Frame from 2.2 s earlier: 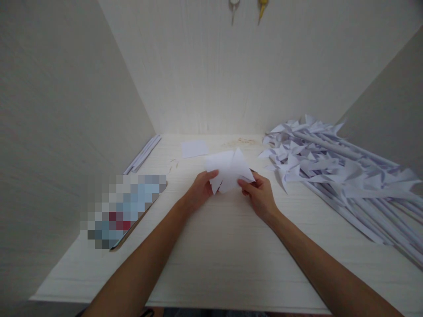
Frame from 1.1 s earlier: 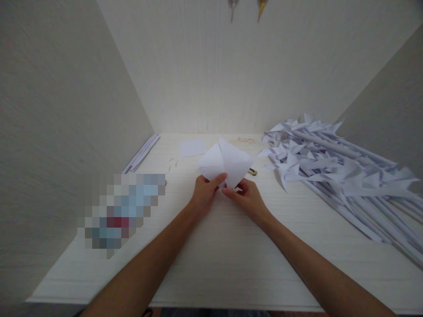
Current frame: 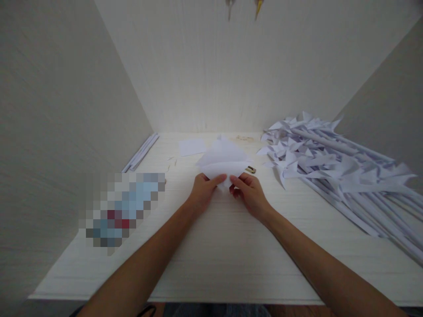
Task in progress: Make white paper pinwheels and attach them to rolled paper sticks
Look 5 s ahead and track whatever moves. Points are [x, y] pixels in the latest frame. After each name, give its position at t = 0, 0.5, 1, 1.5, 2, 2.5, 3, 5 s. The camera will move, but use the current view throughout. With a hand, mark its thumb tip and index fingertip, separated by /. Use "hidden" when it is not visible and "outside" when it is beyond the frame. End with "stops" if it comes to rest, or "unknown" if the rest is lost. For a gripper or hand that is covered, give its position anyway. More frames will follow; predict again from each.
white paper square with diagonal cuts: [223, 161] [221, 160] [220, 161] [220, 164] [223, 165] [223, 162] [224, 163] [208, 158]
left hand: [229, 175]/[226, 172] [227, 174]/[225, 177] [227, 173]/[224, 172] [216, 166]/[214, 166] [226, 173]/[223, 173] [226, 173]/[223, 175] [227, 175]/[223, 170] [208, 174]/[211, 179]
right hand: [230, 177]/[232, 182] [224, 184]/[225, 190] [222, 188]/[225, 184] [230, 180]/[234, 185] [226, 181]/[228, 189] [224, 184]/[226, 191] [222, 190]/[225, 193] [207, 167]/[212, 170]

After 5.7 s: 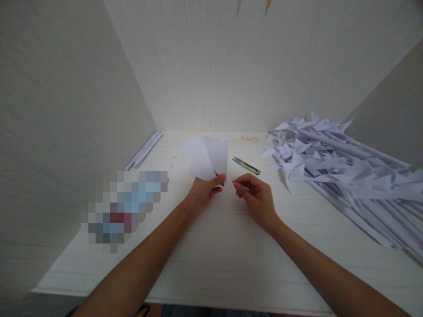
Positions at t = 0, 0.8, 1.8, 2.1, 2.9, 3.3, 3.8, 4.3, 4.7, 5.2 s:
white paper square with diagonal cuts: [211, 159] [219, 165] [223, 170] [222, 168] [225, 165] [225, 164] [223, 168] [222, 168] [224, 171] [229, 173]
small brass pin: [234, 181] [230, 185] [229, 186] [229, 187] hidden hidden hidden hidden [240, 177] [242, 179]
left hand: [228, 176]/[221, 174] [233, 179]/[225, 177] [233, 181]/[226, 184] [234, 180]/[228, 179] [231, 181]/[229, 178] [228, 181]/[228, 177] [231, 184]/[229, 178] [234, 184]/[231, 180] [219, 186]/[208, 154] [220, 183]/[220, 182]
right hand: [233, 184]/[234, 186] [233, 186]/[232, 189] [230, 188]/[228, 191] [230, 189]/[233, 181] [232, 189]/[228, 180] [232, 189]/[228, 180] [233, 190]/[228, 180] [232, 189]/[229, 181] [238, 187]/[240, 179] [243, 182]/[243, 181]

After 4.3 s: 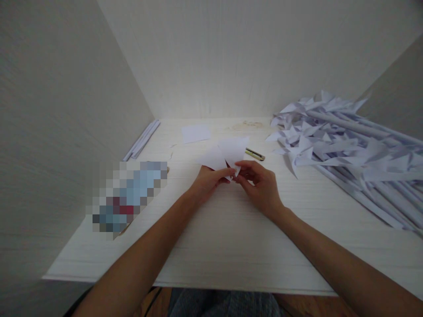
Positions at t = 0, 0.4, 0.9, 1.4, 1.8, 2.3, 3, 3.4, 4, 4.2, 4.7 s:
white paper square with diagonal cuts: [225, 154] [227, 157] [232, 159] [236, 164] [232, 166] [232, 169] [230, 172] [230, 172] [230, 171] [229, 169] [227, 167]
left hand: [238, 171]/[234, 166] [223, 173]/[209, 140] [223, 170]/[223, 169] [236, 175]/[234, 176] [238, 176]/[227, 172] [234, 174]/[228, 165] [233, 173]/[228, 168] [233, 174]/[227, 167] [233, 172]/[227, 165] [234, 174]/[227, 163] [234, 173]/[224, 161]
right hand: [236, 176]/[233, 168] [242, 173]/[245, 165] [247, 169]/[247, 167] [249, 165]/[249, 160] [243, 165]/[245, 162] [242, 168]/[242, 163] [241, 169]/[232, 168] [240, 170]/[230, 168] [238, 169]/[232, 167] stops

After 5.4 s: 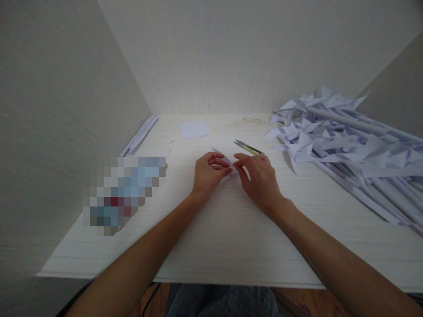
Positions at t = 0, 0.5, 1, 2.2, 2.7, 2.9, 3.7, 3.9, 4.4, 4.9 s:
white paper square with diagonal cuts: [227, 164] [224, 160] [225, 160] [225, 160] [225, 160] [225, 159] [224, 159] [223, 163] [215, 163] [218, 167]
left hand: [234, 169]/[225, 158] [231, 165]/[221, 156] [230, 163]/[220, 154] [230, 164]/[222, 155] [233, 165]/[221, 154] [232, 164]/[219, 153] [234, 164]/[221, 156] [234, 176]/[223, 168] [192, 163]/[197, 159] [206, 169]/[204, 161]
right hand: [239, 165]/[230, 160] [238, 163]/[236, 153] [239, 162]/[240, 152] [237, 163]/[239, 155] [236, 164]/[238, 155] [237, 163]/[240, 154] [234, 166]/[238, 163] stops

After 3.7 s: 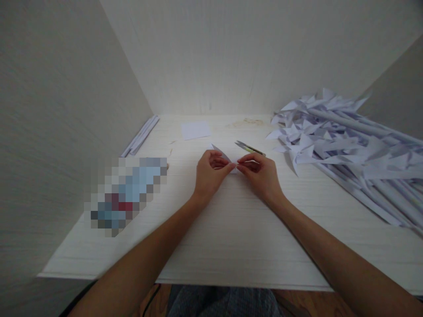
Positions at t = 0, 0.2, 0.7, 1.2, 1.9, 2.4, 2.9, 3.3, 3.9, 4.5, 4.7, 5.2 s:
white paper square with diagonal cuts: [226, 160] [225, 164] [217, 164] [220, 168] [224, 171] [227, 174] [226, 173] [227, 173] [227, 173] [231, 172] stops
left hand: [236, 165]/[223, 157] [236, 177]/[225, 169] [194, 164]/[199, 160] [207, 170]/[206, 162] [208, 180]/[219, 180] [214, 183]/[218, 186] [208, 188]/[221, 185] [207, 185]/[219, 187] [210, 186]/[216, 189] [227, 168]/[225, 173] [230, 170]/[226, 171] [230, 174]/[229, 173]

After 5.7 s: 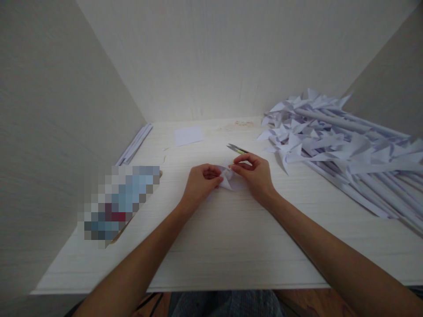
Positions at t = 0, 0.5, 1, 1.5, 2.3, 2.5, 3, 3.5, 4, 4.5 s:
right hand: [229, 167]/[236, 163] [228, 168]/[233, 165] [230, 169]/[227, 174] [230, 170]/[225, 174] [231, 175]/[221, 180] [230, 176]/[220, 180] [232, 172]/[223, 178] [232, 173]/[223, 178] [230, 171]/[224, 175] [228, 170]/[226, 175]

